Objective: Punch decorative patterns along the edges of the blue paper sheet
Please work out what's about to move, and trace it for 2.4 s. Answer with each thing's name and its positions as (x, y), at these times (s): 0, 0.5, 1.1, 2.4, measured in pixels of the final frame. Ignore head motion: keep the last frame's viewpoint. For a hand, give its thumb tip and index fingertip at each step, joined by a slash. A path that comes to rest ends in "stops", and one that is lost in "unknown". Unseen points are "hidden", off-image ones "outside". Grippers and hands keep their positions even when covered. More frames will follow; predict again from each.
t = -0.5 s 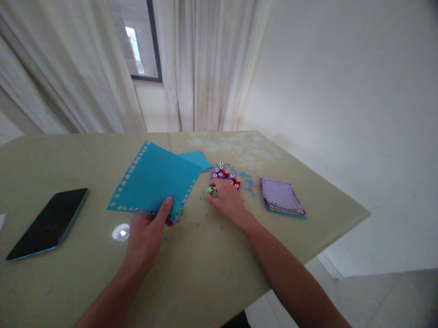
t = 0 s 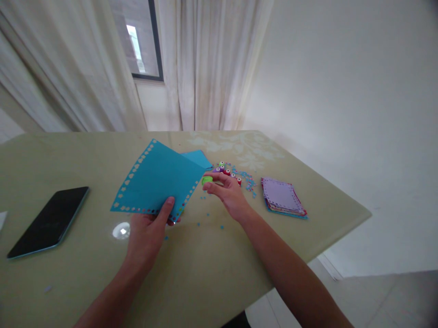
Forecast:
blue paper sheet with punched edges: (159, 180) (162, 181) (169, 183) (176, 192)
left hand: (175, 198)/(172, 208) (175, 198)/(172, 207) (179, 199)/(175, 208) (185, 204)/(178, 218)

